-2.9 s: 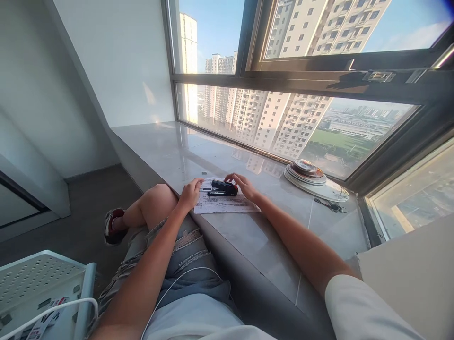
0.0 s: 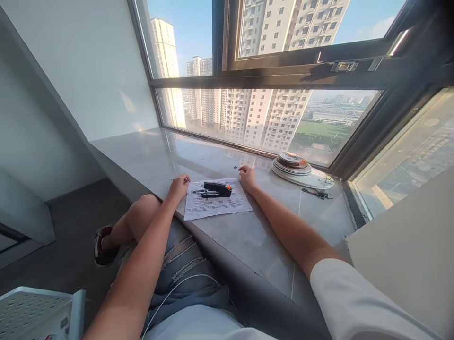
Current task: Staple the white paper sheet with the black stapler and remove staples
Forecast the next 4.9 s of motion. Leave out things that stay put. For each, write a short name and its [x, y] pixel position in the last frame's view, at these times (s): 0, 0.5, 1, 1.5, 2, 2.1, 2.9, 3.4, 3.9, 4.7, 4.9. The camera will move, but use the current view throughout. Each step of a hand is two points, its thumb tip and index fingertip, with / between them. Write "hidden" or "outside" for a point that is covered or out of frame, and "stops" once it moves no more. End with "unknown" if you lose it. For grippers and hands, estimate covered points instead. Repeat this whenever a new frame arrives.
left hand: [190, 184]/[191, 182] [185, 181]/[190, 180] [197, 191]/[200, 187] [198, 192]/[201, 189] [195, 192]/[198, 186] [192, 195]/[193, 185] [185, 190]/[187, 187] [179, 189]/[184, 188] [158, 186]/[164, 184] [190, 195]/[193, 191] [196, 191]/[197, 186]
right hand: [240, 170]/[238, 171] [234, 169]/[231, 170] [214, 194]/[210, 186] [214, 194]/[210, 186] [214, 194]/[210, 186] [214, 194]/[210, 186] [214, 195]/[212, 188] [232, 175]/[233, 169] [197, 179]/[198, 172] [224, 179]/[224, 174] [224, 174]/[223, 173]

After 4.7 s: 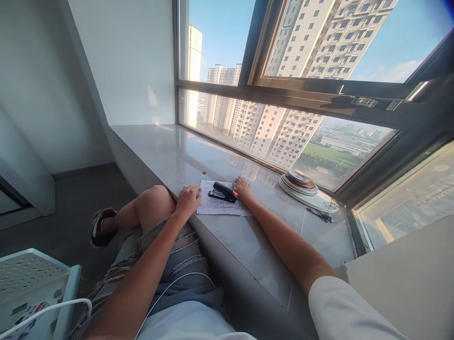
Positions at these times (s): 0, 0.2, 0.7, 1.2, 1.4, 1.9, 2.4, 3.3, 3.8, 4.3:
black stapler: [223, 193] [223, 193] [235, 184] [256, 185] [255, 186] [258, 187] [255, 191] [226, 198] [226, 210] [221, 202]
right hand: [233, 185]/[233, 180] [235, 180]/[233, 178] [236, 188]/[235, 181] [256, 189]/[254, 184] [256, 180]/[251, 183] [236, 179]/[234, 178] [256, 180]/[252, 185] [227, 197]/[230, 192] [223, 205]/[226, 199] [226, 201]/[229, 195]

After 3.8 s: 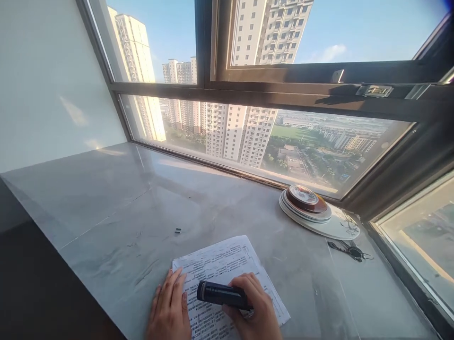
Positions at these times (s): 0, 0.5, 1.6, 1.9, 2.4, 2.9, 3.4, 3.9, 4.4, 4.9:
black stapler: [224, 295] [215, 285] [217, 293] [215, 291] [214, 290] [213, 290] [216, 292] [214, 282] [218, 287] [211, 292]
white printed paper sheet: [226, 285] [218, 303] [224, 301] [222, 296] [223, 294] [222, 295] [220, 295] [221, 311] [214, 316] [214, 316]
left hand: [180, 293]/[187, 271] [180, 289]/[185, 270] [181, 285]/[189, 268] [181, 287]/[189, 269] [180, 287]/[189, 270] [179, 289]/[189, 274] [178, 290]/[188, 273] [170, 292]/[183, 274] [158, 289]/[173, 278] [175, 291]/[181, 290]
right hand: [221, 309]/[222, 293] [224, 302]/[226, 287] [222, 304]/[219, 291] [220, 307]/[219, 297] [219, 311]/[217, 297] [217, 317]/[212, 292] [225, 310]/[215, 288] [234, 274]/[220, 267] [226, 302]/[215, 293] [235, 309]/[215, 316]

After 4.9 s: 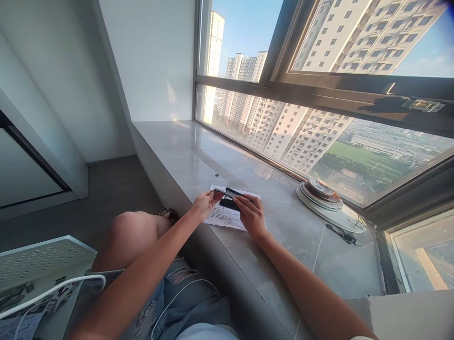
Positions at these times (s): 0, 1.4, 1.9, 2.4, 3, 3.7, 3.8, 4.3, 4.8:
left hand: [215, 191]/[218, 191] [213, 190]/[213, 196] [219, 175]/[222, 174] [215, 181]/[216, 181] [224, 186]/[225, 186] [222, 191]/[226, 189] [221, 192]/[225, 190] stops
right hand: [244, 205]/[233, 199] [245, 178]/[249, 180] [244, 195]/[243, 194] [236, 203]/[236, 199] stops

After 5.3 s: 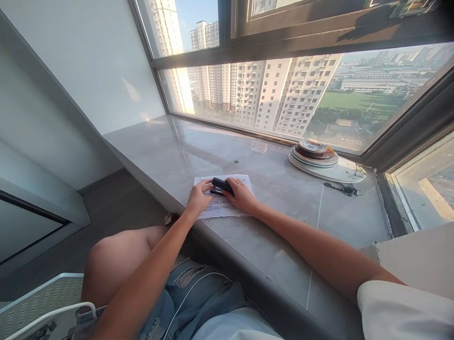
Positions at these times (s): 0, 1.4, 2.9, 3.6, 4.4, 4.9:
black stapler: [222, 186] [210, 187] [266, 171] [256, 176] [253, 177] [252, 176]
left hand: [210, 196]/[212, 181] [166, 180]/[171, 178] [203, 190]/[203, 179] stops
right hand: [225, 191]/[224, 187] [207, 175]/[204, 167] [265, 173]/[261, 164] [251, 166]/[256, 177] [251, 169]/[257, 180] [249, 173]/[251, 180]

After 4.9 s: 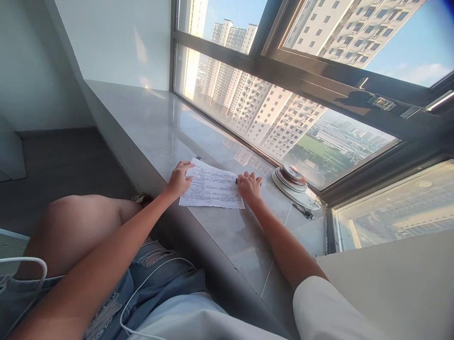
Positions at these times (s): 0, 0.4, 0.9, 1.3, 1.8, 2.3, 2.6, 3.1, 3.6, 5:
black stapler: [240, 180] [249, 182] [221, 178] [214, 184] [214, 182] [212, 180] [220, 178] [219, 182] [219, 181] [219, 178]
left hand: [192, 177]/[196, 166] [192, 178]/[196, 175] [193, 178]/[196, 177] [192, 176]/[198, 175] [195, 171]/[199, 170] [193, 171]/[198, 170] [191, 169]/[195, 171] [213, 175]/[210, 175] [209, 172]/[212, 172] [199, 173]/[196, 173]
right hand: [240, 177]/[238, 183] [246, 183]/[244, 177] [225, 178]/[223, 172] [229, 175]/[223, 182] [218, 184]/[215, 178] [221, 188]/[210, 183] [223, 183]/[222, 178] [216, 186]/[214, 175] [226, 179]/[222, 180] [217, 180]/[218, 171]

